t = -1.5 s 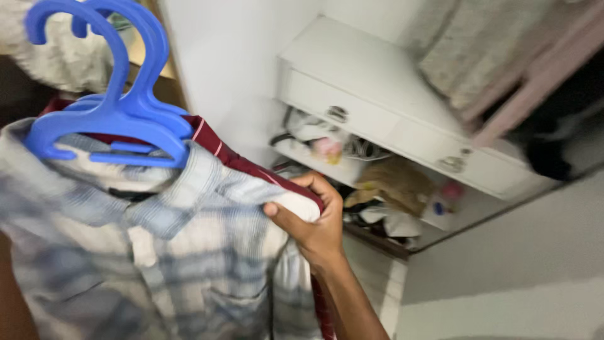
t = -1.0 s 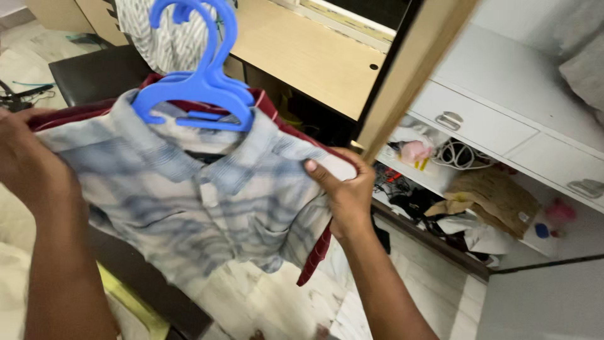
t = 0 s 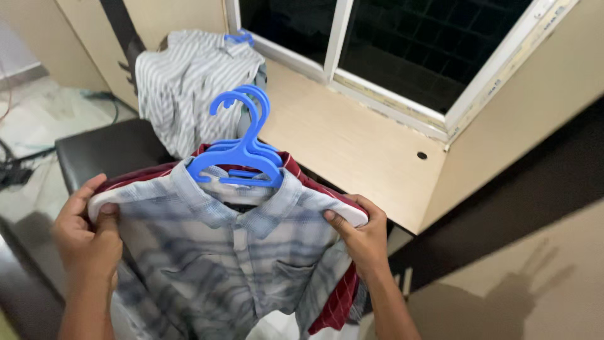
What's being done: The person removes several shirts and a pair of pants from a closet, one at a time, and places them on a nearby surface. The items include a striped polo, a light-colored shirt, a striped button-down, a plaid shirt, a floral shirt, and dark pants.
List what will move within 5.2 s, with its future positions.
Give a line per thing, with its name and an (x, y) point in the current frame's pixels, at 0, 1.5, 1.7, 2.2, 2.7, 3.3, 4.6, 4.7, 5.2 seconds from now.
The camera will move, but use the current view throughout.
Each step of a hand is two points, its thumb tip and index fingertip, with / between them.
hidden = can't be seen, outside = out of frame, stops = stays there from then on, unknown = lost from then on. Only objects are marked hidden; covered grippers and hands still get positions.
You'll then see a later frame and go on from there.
blue plaid and maroon shirts on blue hangers: (241, 257) (158, 85) (164, 46) (207, 92) (213, 103) (205, 105) stops
left hand: (114, 200)/(104, 177) (132, 5)/outside outside (186, 20)/(186, 14) (198, 41)/(195, 32) (235, 44)/(236, 42) (292, 90)/(295, 91) (294, 93)/(297, 95) (314, 125)/(321, 128)
right hand: (323, 210)/(333, 204) (237, 53)/(248, 59) (232, 21)/(235, 32) (251, 56)/(261, 66) (254, 68)/(268, 70) (254, 55)/(258, 57) (311, 109)/(309, 109) (314, 116)/(312, 116) (348, 152)/(337, 148)

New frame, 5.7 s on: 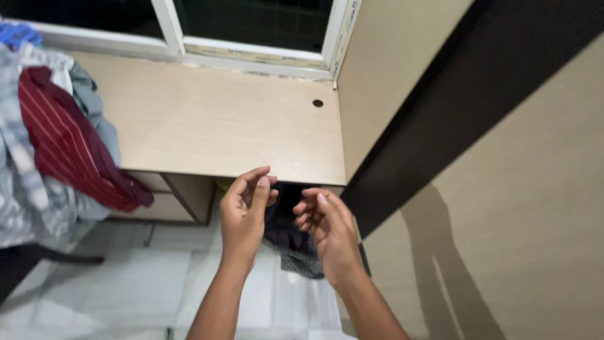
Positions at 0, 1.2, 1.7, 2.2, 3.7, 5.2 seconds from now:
left hand: (265, 178)/(270, 169) (561, 284)/(512, 219) unknown
right hand: (323, 194)/(305, 193) outside/(599, 253) outside outside outside outside

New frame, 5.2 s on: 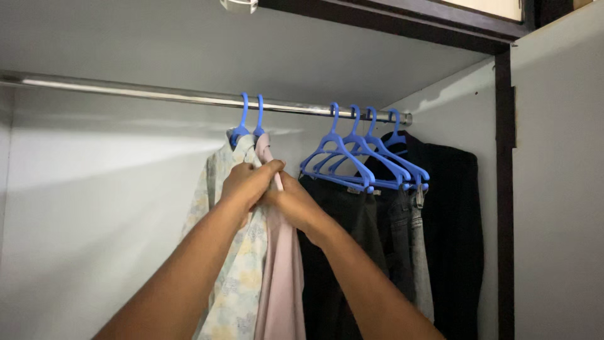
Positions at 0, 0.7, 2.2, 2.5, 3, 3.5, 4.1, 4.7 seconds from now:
floral and pink shirts on blue hangers: (250, 264) (251, 260) outside outside outside hidden hidden hidden
left hand: (278, 165)/(265, 176) (276, 155)/(273, 164) (1, 230)/(20, 267) outside outside unknown
right hand: (259, 191)/(261, 173) (263, 182)/(268, 169) (315, 247)/(308, 240) (329, 281)/(323, 271) outside outside unknown

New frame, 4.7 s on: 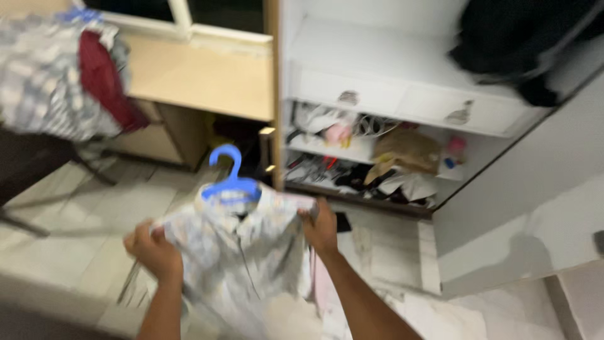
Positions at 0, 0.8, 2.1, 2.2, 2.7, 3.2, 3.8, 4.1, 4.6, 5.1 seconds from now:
floral and pink shirts on blue hangers: (241, 260) (160, 206) (98, 133) (92, 125) (31, 99) outside (47, 60) stops
left hand: (159, 228)/(154, 221) (47, 166)/(44, 168) outside outside outside outside outside outside outside (102, 7)/(111, 7)
right hand: (300, 207)/(316, 193) (202, 144)/(213, 138) (115, 71)/(129, 67) (106, 62)/(120, 59) (49, 20)/(61, 19) outside (94, 10)/(102, 13) (92, 5)/(98, 8) (107, 11)/(111, 16) (140, 32)/(143, 35)

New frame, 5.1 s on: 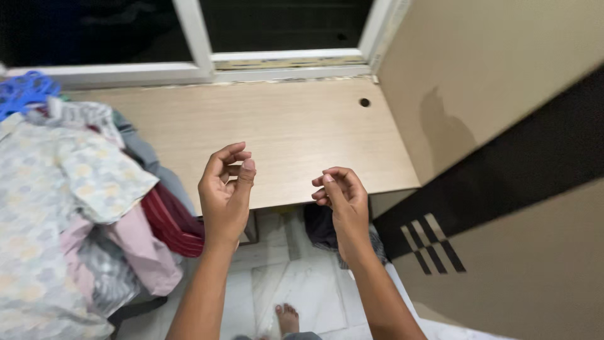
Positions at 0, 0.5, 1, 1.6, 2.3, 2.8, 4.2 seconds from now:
left hand: (253, 161)/(246, 146) (451, 219)/(439, 190) outside outside outside outside outside
right hand: (327, 175)/(322, 174) (538, 249)/(529, 237) outside outside outside outside outside

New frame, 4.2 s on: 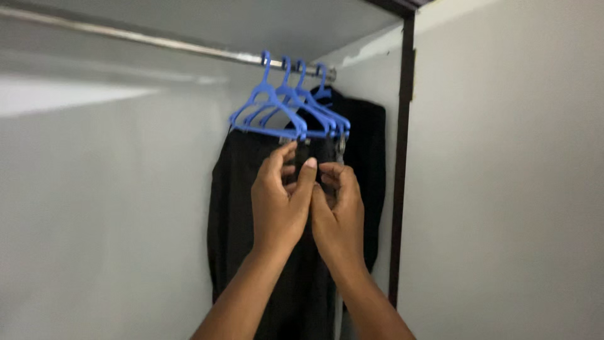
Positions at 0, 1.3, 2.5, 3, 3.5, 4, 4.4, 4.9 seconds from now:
dark pants on blue hangers: (250, 236) (255, 192) (204, 311) outside outside outside hidden hidden
left hand: (313, 161)/(297, 145) (269, 126)/(265, 126) (108, 239)/(92, 240) (77, 305)/(65, 304) outside outside unknown
right hand: (315, 181)/(321, 168) (289, 117)/(297, 122) (285, 211)/(286, 210) (285, 253)/(306, 228) (358, 299)/(362, 284) outside outside unknown

